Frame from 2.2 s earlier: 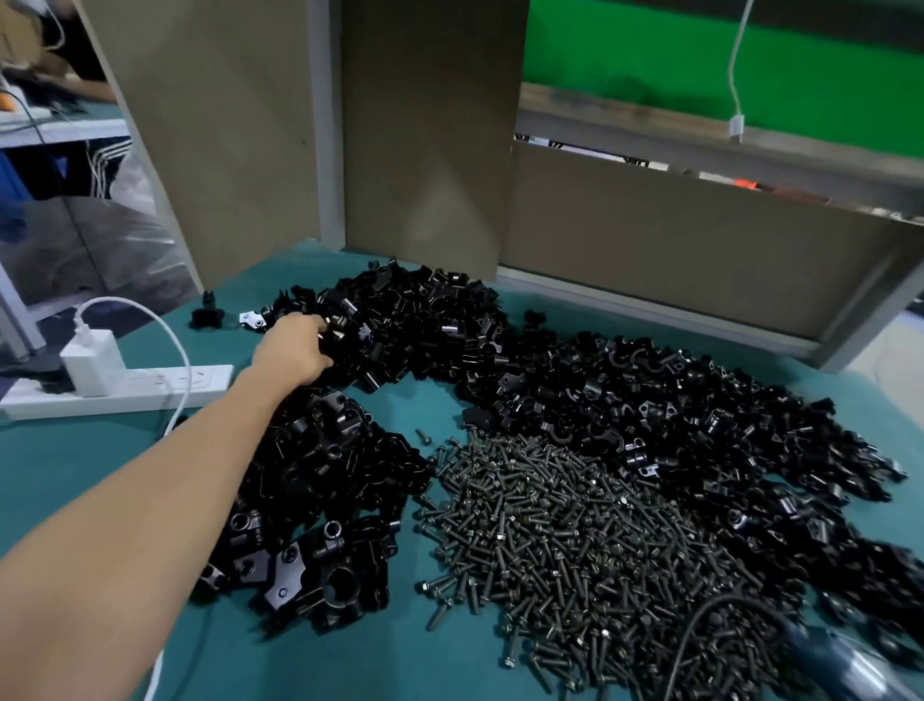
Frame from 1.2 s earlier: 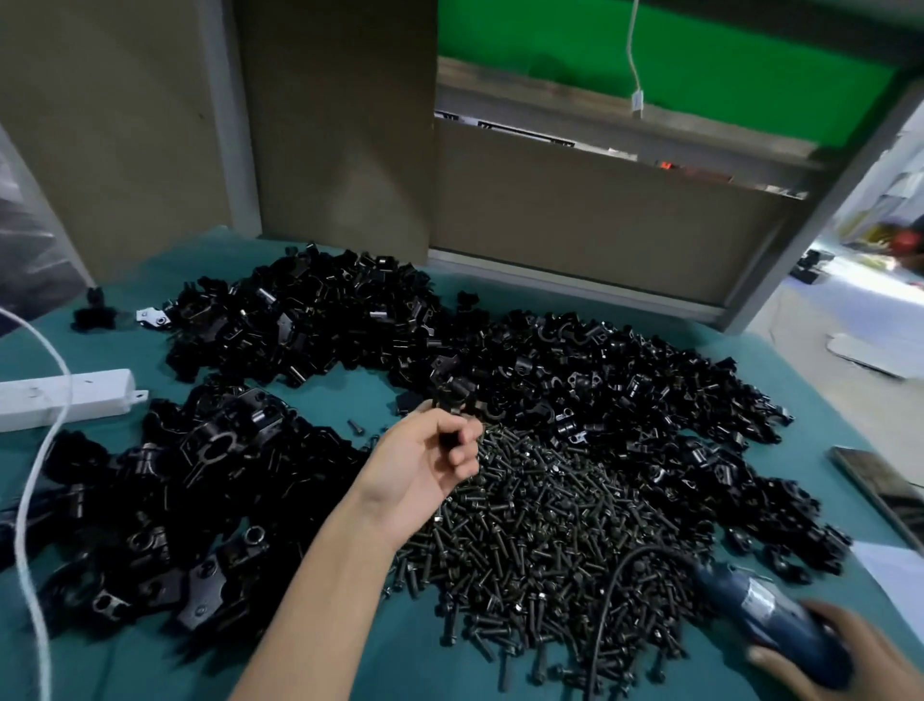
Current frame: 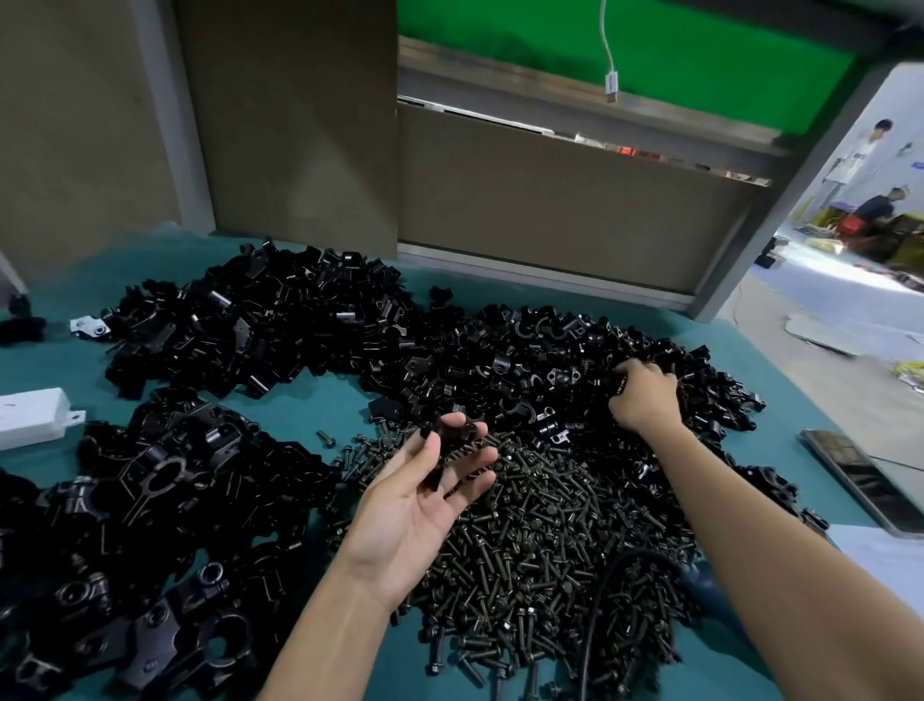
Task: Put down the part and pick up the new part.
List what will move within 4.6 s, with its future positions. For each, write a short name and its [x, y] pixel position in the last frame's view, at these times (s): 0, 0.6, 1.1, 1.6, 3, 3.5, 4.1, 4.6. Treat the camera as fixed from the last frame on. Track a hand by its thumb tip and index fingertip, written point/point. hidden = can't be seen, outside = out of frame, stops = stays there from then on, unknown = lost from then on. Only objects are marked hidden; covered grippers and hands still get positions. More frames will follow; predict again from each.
black metal clamp bracket: [455, 439] [477, 450] [459, 433] [444, 439] [442, 441] [448, 445] [429, 437] [429, 438]
black curved clamp cap: [621, 379] [614, 370] [473, 421] [456, 428] [453, 430] [458, 434] [441, 428] [439, 429]
left hand: [439, 437]/[471, 417] [472, 458]/[487, 435] [470, 448]/[461, 415] [432, 433]/[439, 418] [422, 433]/[432, 417] [431, 436]/[445, 419] [415, 430]/[430, 415] [416, 431]/[425, 419]
right hand: [618, 400]/[623, 367] [603, 374]/[604, 366] [482, 441]/[481, 427] [529, 423]/[521, 386] [492, 428]/[483, 418] [495, 434]/[483, 426] [509, 416]/[490, 410] [495, 463]/[478, 444]

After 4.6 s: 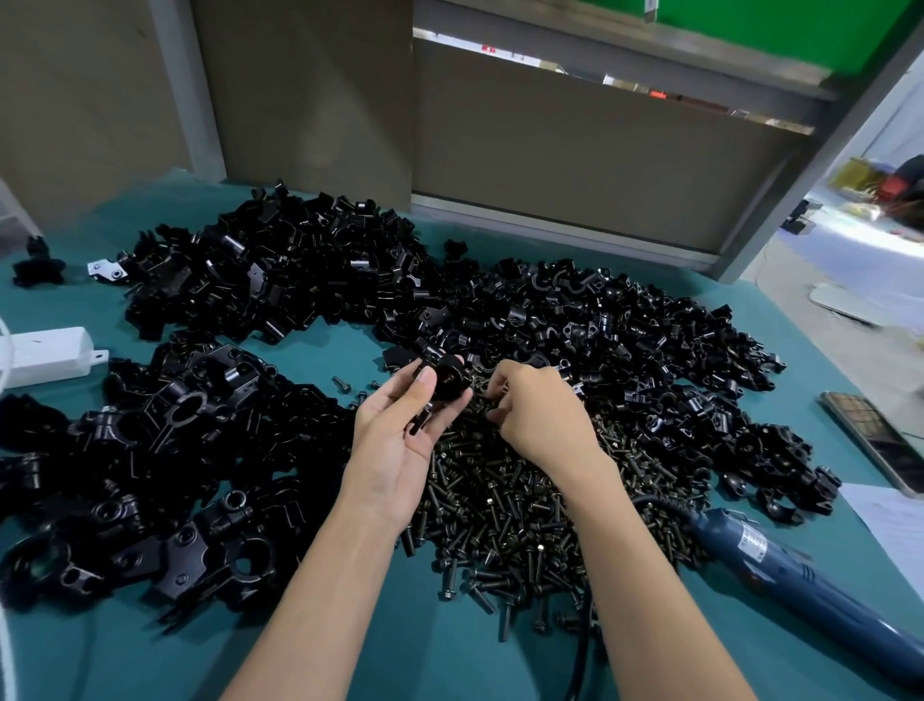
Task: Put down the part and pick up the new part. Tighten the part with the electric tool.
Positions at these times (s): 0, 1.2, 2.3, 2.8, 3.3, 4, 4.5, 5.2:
black metal clamp bracket: [443, 382] [451, 381] [437, 395] [457, 405] [466, 409] [473, 417] [476, 420] [469, 416]
black curved clamp cap: [453, 373] [461, 374] [447, 386] [466, 395] [475, 399] [481, 406] [484, 410] [477, 406]
blue electric screwdriver: [811, 590] [811, 590] hidden [744, 208] [681, 192] [677, 203] [679, 207] [655, 209]
left hand: [431, 374]/[440, 364] [435, 371]/[450, 358] [480, 401]/[456, 356] [503, 422]/[484, 370] [510, 431]/[494, 375] [518, 434]/[499, 380] [522, 433]/[505, 392] [507, 430]/[492, 390]
right hand: [507, 411]/[491, 393] [539, 391]/[545, 336] unknown

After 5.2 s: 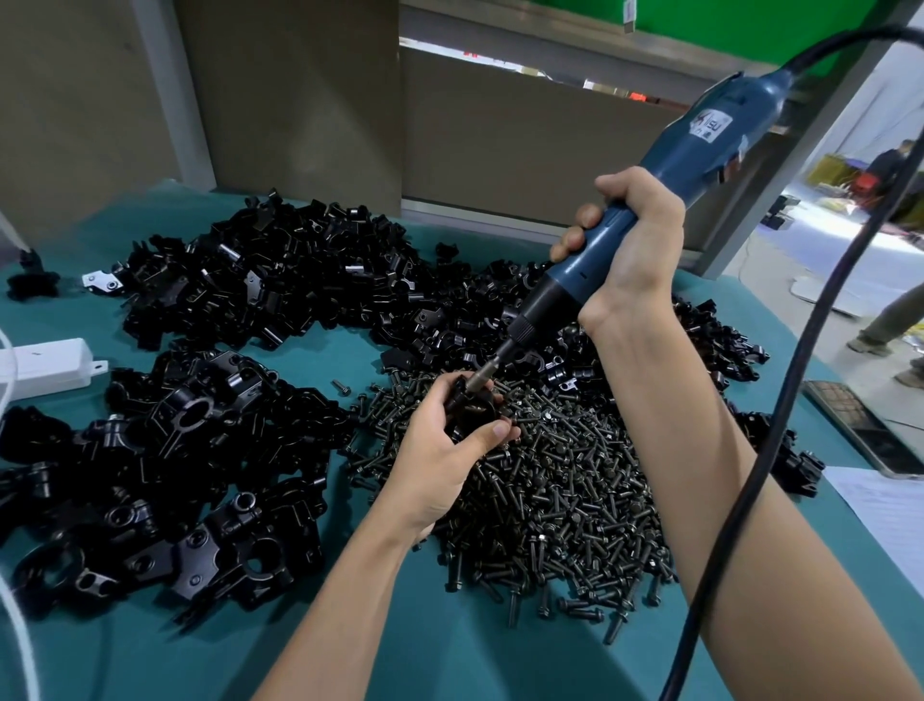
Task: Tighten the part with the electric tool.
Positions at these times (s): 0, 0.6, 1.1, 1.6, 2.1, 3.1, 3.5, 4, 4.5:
black metal clamp bracket: [469, 413] [464, 410] [474, 412] [428, 390] [442, 394] [442, 398] [437, 399] stops
black curved clamp cap: [476, 403] [472, 400] [482, 403] [438, 382] [452, 386] [451, 391] [446, 392] stops
blue electric screwdriver: [641, 211] [631, 207] [648, 192] [753, 153] [706, 194] [642, 183] [639, 186] [631, 186] [627, 188]
left hand: [506, 425]/[490, 388] [499, 419]/[486, 385] [515, 425]/[500, 392] [462, 399]/[455, 371] [482, 408]/[466, 367] [483, 417]/[463, 372] [480, 415]/[459, 372] stops
right hand: [584, 193]/[602, 204] [575, 193]/[593, 203] [580, 181]/[600, 193] [669, 172]/[669, 130] [624, 193]/[631, 176] [578, 186]/[586, 183] [571, 189]/[582, 188] [563, 189]/[578, 191] [563, 191]/[578, 193]

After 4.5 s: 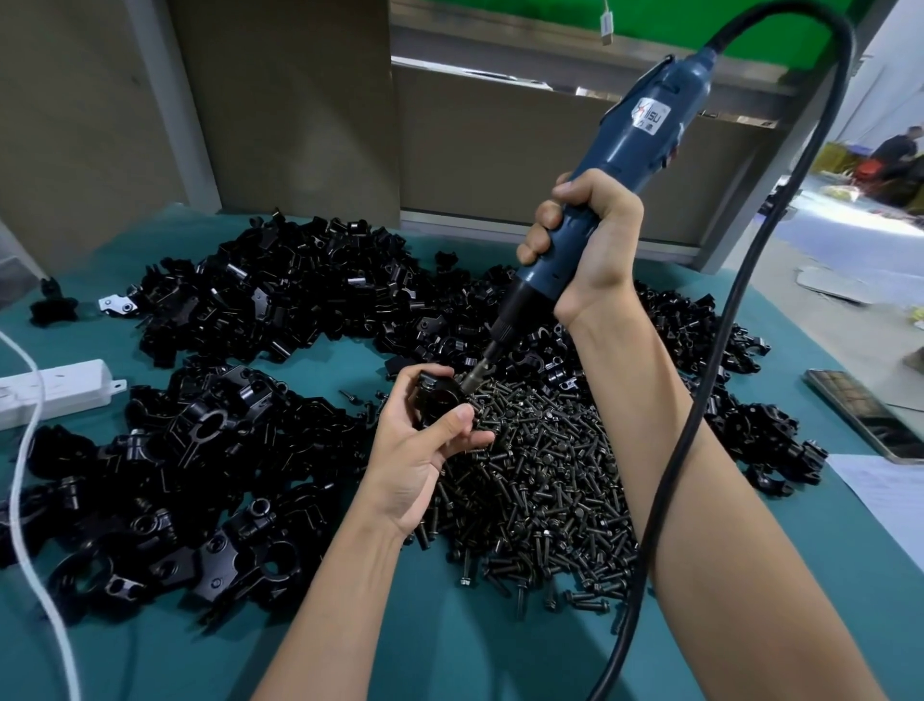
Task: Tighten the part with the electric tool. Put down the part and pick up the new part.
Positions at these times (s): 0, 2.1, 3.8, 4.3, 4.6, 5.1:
blue electric screwdriver: [599, 197] hidden hidden [765, 572] stops
black metal clamp bracket: hidden hidden [393, 297] [535, 396] [496, 383] [455, 378]
left hand: [475, 414]/[456, 375] [372, 408]/[380, 381] [394, 299]/[398, 296] [523, 389]/[542, 386] [498, 381]/[507, 361] [452, 379]/[461, 357]

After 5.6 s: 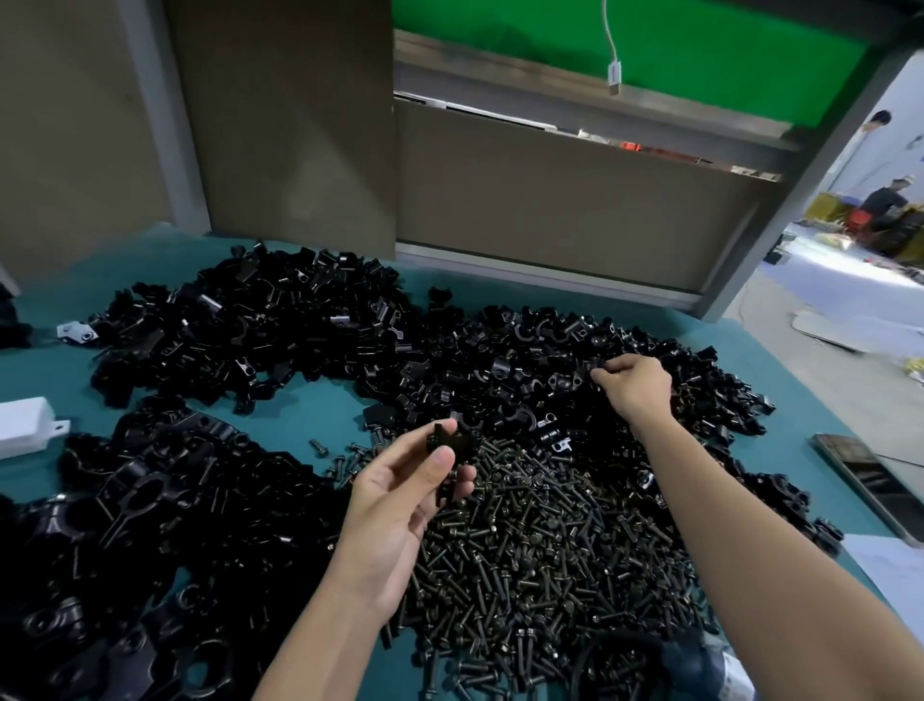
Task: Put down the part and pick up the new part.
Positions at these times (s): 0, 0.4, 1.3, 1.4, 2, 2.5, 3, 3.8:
black metal clamp bracket: [450, 451] [463, 467] [466, 448] [461, 447] [463, 452] [458, 457] [447, 459] [432, 458]
black curved clamp cap: [596, 376] [557, 397] [478, 434] [471, 435] [470, 440] [467, 446] [458, 448] [441, 448]
left hand: [452, 460]/[456, 425] [469, 464]/[469, 442] [465, 460]/[463, 431] [461, 459]/[466, 426] [459, 455]/[465, 427] [456, 460]/[464, 434] [437, 449]/[452, 433] [419, 442]/[434, 429]
right hand: [594, 368]/[602, 370] [558, 401]/[562, 385] [488, 451]/[494, 424] [486, 455]/[489, 426] [475, 466]/[484, 429] [468, 470]/[479, 435] [502, 452]/[499, 415] [536, 453]/[533, 448]

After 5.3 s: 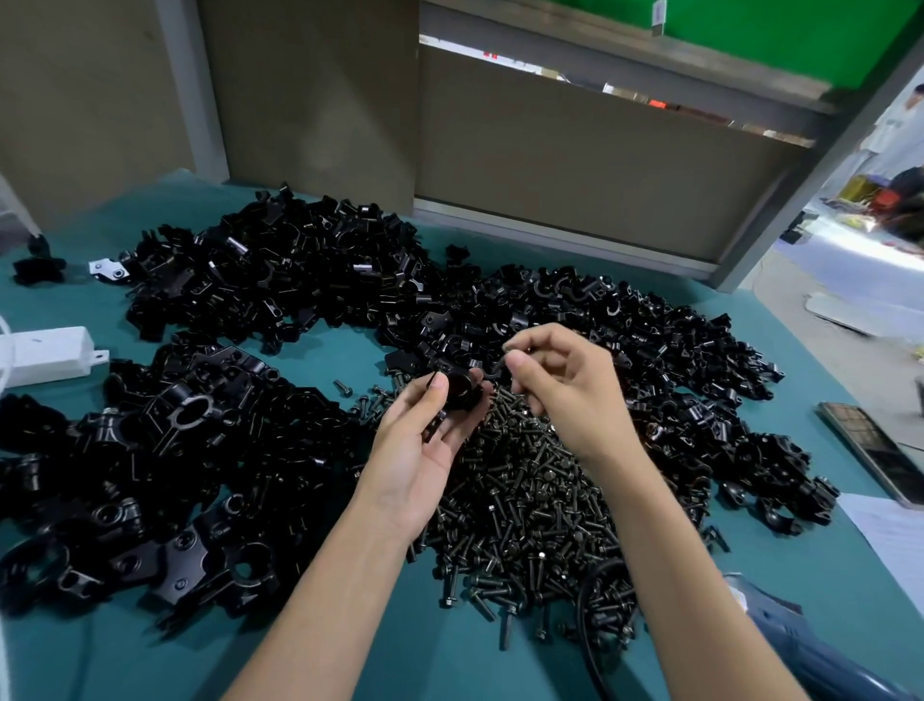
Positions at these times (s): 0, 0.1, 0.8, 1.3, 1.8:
dark metal bolt: [501, 363] [494, 373] [495, 378] [489, 385] [484, 386]
right hand: [508, 357]/[505, 353] [505, 367]/[500, 361] [503, 375]/[497, 365] [503, 388]/[497, 381] [502, 391]/[488, 374]

